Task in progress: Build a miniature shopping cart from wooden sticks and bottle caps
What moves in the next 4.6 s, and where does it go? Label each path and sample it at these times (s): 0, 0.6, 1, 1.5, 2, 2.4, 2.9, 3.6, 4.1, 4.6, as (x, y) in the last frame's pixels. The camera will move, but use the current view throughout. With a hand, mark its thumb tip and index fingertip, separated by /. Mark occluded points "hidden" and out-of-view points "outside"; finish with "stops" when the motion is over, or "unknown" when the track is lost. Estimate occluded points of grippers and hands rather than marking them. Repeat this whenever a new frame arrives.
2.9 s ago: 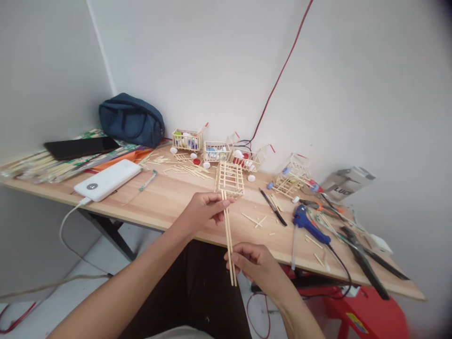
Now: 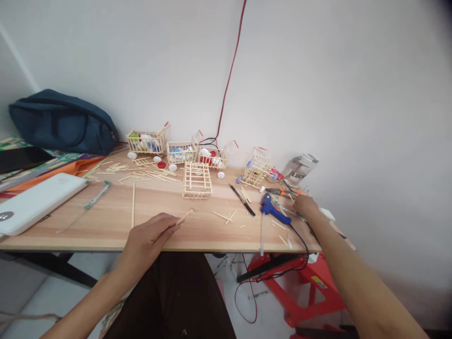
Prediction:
long wooden stick: (177, 224) (198, 217) (181, 200) (185, 201) (186, 203) (182, 201) (170, 192) (175, 187) (184, 189) (189, 194)
short wooden stick: hidden (236, 216) (193, 202) (184, 207) (187, 205) (179, 215) (174, 205) (179, 200) (185, 206) (186, 210)
left hand: (176, 228)/(182, 227) (201, 218)/(204, 217) (183, 207)/(187, 206) (178, 219)/(188, 210) (175, 214)/(185, 205) (187, 205)/(188, 204) (178, 181)/(176, 185) (183, 177)/(179, 180) (192, 184)/(191, 191) (197, 187)/(198, 198)
right hand: (289, 199)/(293, 195) (238, 213)/(236, 213) (191, 208)/(188, 209) (183, 213)/(179, 215) (186, 210)/(185, 214) (179, 222)/(179, 224) (177, 232)/(173, 210) (180, 229)/(181, 210) (181, 224)/(180, 234) (182, 226)/(180, 234)

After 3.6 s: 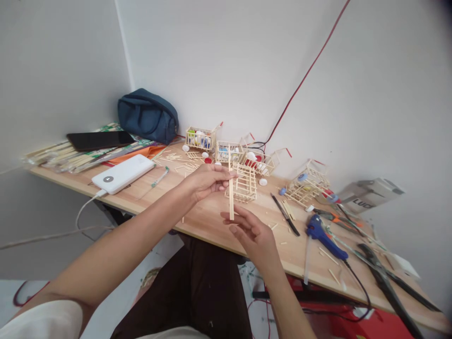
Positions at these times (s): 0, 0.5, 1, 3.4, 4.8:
long wooden stick: (230, 184) (239, 188) (242, 194) (217, 179) (219, 182)
short wooden stick: (232, 198) (237, 205) (238, 209) (208, 191) (211, 189)
black cutting pliers: (384, 277) (384, 277) (384, 277) (275, 213) (241, 175)
left hand: (240, 176)/(236, 179) (252, 186)/(245, 191) (257, 190)/(252, 200) (230, 174)/(228, 184) (237, 173)/(229, 181)
right hand: (231, 225)/(231, 207) (231, 221)/(226, 229) (230, 223)/(225, 229) (258, 243)/(252, 235) (250, 197)/(249, 202)

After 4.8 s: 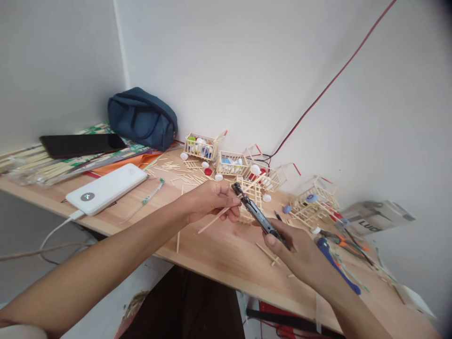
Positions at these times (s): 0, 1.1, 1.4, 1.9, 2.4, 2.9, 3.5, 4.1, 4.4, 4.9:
long wooden stick: (225, 210) (210, 226) (194, 222) (190, 219) (189, 219) (188, 218) (189, 215) (190, 214) (190, 214) (176, 223)
short wooden stick: (215, 219) (199, 233) (185, 231) (182, 226) (182, 225) (181, 226) (183, 223) (182, 224) (181, 224) (178, 226)
black cutting pliers: (259, 216) (240, 233) (219, 230) (211, 225) (211, 224) (212, 222) (211, 220) (211, 221) (210, 219) (213, 217)
left hand: (249, 202)/(237, 208) (231, 219)/(221, 226) (213, 216)/(205, 222) (210, 212)/(204, 217) (210, 211)/(202, 216) (209, 210)/(202, 215) (209, 208)/(202, 213) (208, 208)/(201, 213) (208, 212)/(202, 211) (206, 208)/(200, 216)
right hand: (262, 232)/(257, 232) (237, 249)/(247, 259) (219, 241)/(228, 254) (215, 234)/(216, 242) (213, 233)/(216, 242) (216, 236)/(224, 249) (214, 231)/(221, 244) (214, 231)/(223, 246) (214, 231)/(223, 245) (217, 227)/(223, 241)

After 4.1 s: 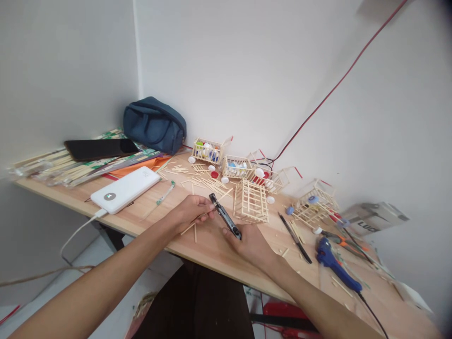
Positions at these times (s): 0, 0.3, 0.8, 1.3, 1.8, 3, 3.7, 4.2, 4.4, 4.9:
long wooden stick: (196, 232) (196, 232) (196, 232) (196, 232) (208, 211) (230, 234) (224, 216) stops
long wooden stick: (206, 212) (206, 211) (195, 219) (198, 201) hidden (173, 204) stops
short wooden stick: (196, 222) (195, 222) (193, 223) hidden hidden (215, 227) (219, 214) stops
black cutting pliers: (226, 218) (226, 216) (230, 214) (246, 228) (251, 227) (234, 190) (227, 189) (233, 187) (231, 187) (240, 194)
left hand: (220, 207)/(213, 212) (220, 210)/(214, 211) (219, 207)/(212, 215) (198, 206)/(190, 209) (194, 207)/(193, 211) (232, 212)/(232, 222) (221, 220)/(222, 226) (219, 221)/(219, 227) (218, 221)/(215, 229) (219, 218)/(216, 225)
right hand: (225, 229)/(233, 243) (225, 229)/(233, 243) (228, 225)/(234, 239) (242, 239)/(252, 263) (246, 238)/(253, 261) (234, 208)/(235, 212) (231, 203)/(234, 210) (228, 204)/(227, 205) (225, 205)/(226, 208) (225, 207)/(226, 210)

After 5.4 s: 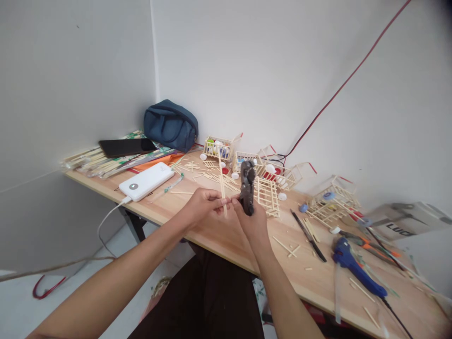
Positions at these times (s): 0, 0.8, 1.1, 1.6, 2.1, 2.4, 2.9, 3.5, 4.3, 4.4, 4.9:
long wooden stick: (222, 184) (235, 189) (232, 192) (233, 195) (236, 192) (239, 192) (241, 204) (247, 212) (217, 205) stops
short wooden stick: (224, 196) (236, 203) (235, 206) (236, 209) (237, 209) (236, 209) (227, 220) (244, 213) (215, 207) stops
black cutting pliers: (247, 188) (256, 208) (261, 214) (267, 217) (263, 218) (261, 217) (266, 228) (264, 229) (231, 212) (228, 211) (227, 210)
left hand: (230, 202)/(226, 209) (246, 191)/(241, 198) (239, 189)/(239, 192) (241, 191)/(238, 195) (247, 193)/(242, 198) (248, 191)/(246, 200) (248, 208)/(241, 222) (245, 218)/(238, 231) (213, 210)/(208, 220) stops
right hand: (234, 200)/(232, 200) (237, 220)/(235, 227) (237, 228)/(239, 218) (240, 226)/(242, 222) (238, 228)/(240, 228) (234, 227)/(236, 229) (274, 239)/(260, 245) (270, 238)/(264, 253) (230, 219)/(241, 243) (227, 216)/(239, 242) (225, 215)/(239, 237)

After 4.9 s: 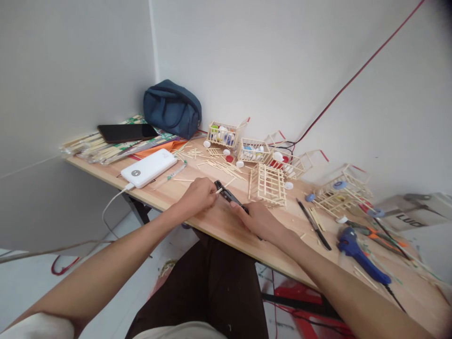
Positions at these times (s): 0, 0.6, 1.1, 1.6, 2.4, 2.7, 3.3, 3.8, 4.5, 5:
long wooden stick: (218, 192) (193, 167) (200, 168) (220, 174) (256, 209) (254, 213) (267, 220) (257, 201) (258, 211) (258, 211)
long wooden stick: (185, 181) (185, 181) (203, 174) (241, 176) (307, 220) (281, 219) (294, 226) (297, 209) (293, 219) (294, 220)
short wooden stick: (216, 193) (191, 169) hidden hidden hidden hidden hidden hidden hidden hidden
black cutting pliers: (232, 198) (249, 205) (283, 236) (286, 228) (281, 213) (289, 219) (297, 227) outside (436, 276) (426, 275)
left hand: (216, 196)/(213, 206) (196, 171)/(193, 178) (203, 173)/(202, 178) (226, 176)/(224, 183) (265, 203)/(260, 207) (263, 207)/(266, 211) (281, 218)/(281, 215) (270, 208)/(269, 213) (268, 221)/(264, 221) (268, 221)/(263, 221)
right hand: (230, 203)/(243, 225) (252, 205)/(253, 230) (289, 238)/(277, 264) (296, 236)/(274, 254) (268, 227)/(261, 226) (269, 228)/(265, 230) (277, 235)/(273, 242) (414, 278)/(409, 280) (423, 299)/(418, 300) (409, 291)/(412, 298)

